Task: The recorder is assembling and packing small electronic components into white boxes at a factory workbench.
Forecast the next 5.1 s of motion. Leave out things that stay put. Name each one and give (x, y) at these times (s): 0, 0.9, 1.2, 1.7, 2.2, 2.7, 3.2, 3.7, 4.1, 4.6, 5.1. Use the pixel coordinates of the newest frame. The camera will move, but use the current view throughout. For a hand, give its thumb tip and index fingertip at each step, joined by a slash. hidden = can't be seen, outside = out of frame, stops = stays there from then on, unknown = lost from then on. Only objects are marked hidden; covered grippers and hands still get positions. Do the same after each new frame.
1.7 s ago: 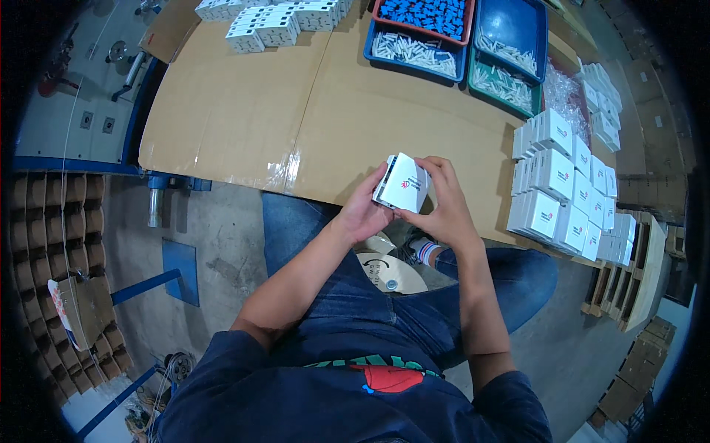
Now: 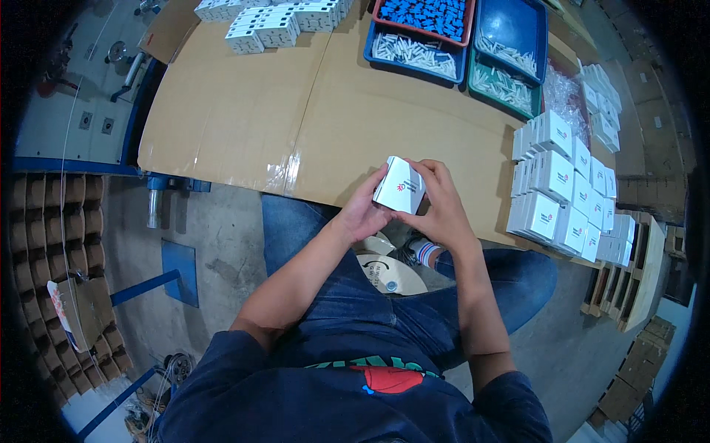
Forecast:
white plastic box with red logo: (401, 185) (401, 186) (400, 186) (399, 184) (395, 173) (396, 176) (418, 194) (423, 205) stops
left hand: (382, 165)/(410, 168) (383, 165)/(411, 168) (383, 165)/(411, 168) (390, 175)/(408, 174) (385, 169)/(397, 169) (385, 174)/(396, 169) (409, 203)/(413, 181) (413, 218)/(422, 192) stops
right hand: (400, 215)/(409, 162) (401, 216)/(409, 164) (400, 215)/(408, 164) (400, 214)/(407, 162) (399, 194)/(402, 206) (407, 191)/(404, 193) (427, 206)/(427, 187) (431, 214)/(429, 186) (430, 215)/(427, 186) (428, 217)/(428, 190) (427, 217)/(427, 192)

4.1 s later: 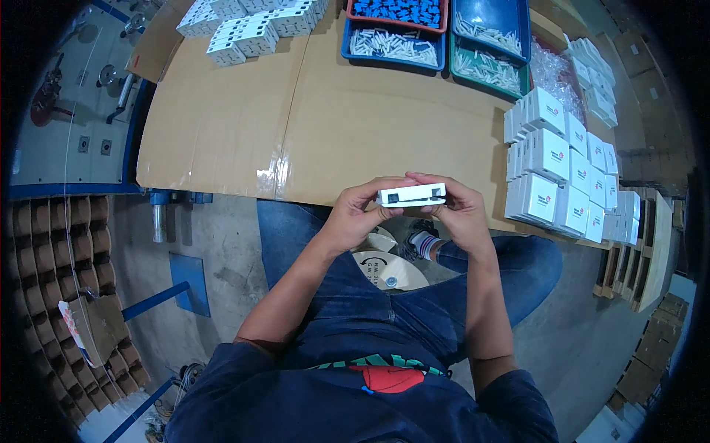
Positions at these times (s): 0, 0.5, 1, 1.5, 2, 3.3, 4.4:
white plastic box with red logo: (412, 196) (409, 194) (408, 196) (407, 195) (406, 194) (412, 165) (335, 70)
left hand: (401, 211)/(410, 185) (404, 209)/(408, 182) (402, 211)/(407, 185) (401, 209)/(406, 186) (398, 206)/(402, 185) (393, 173)/(403, 159) (297, 138)/(280, 127)
right hand: (419, 207)/(414, 177) (417, 209)/(416, 181) (416, 209)/(415, 183) (413, 209)/(411, 181) (412, 209)/(411, 184) (406, 188)/(435, 155) (341, 80)/(350, 67)

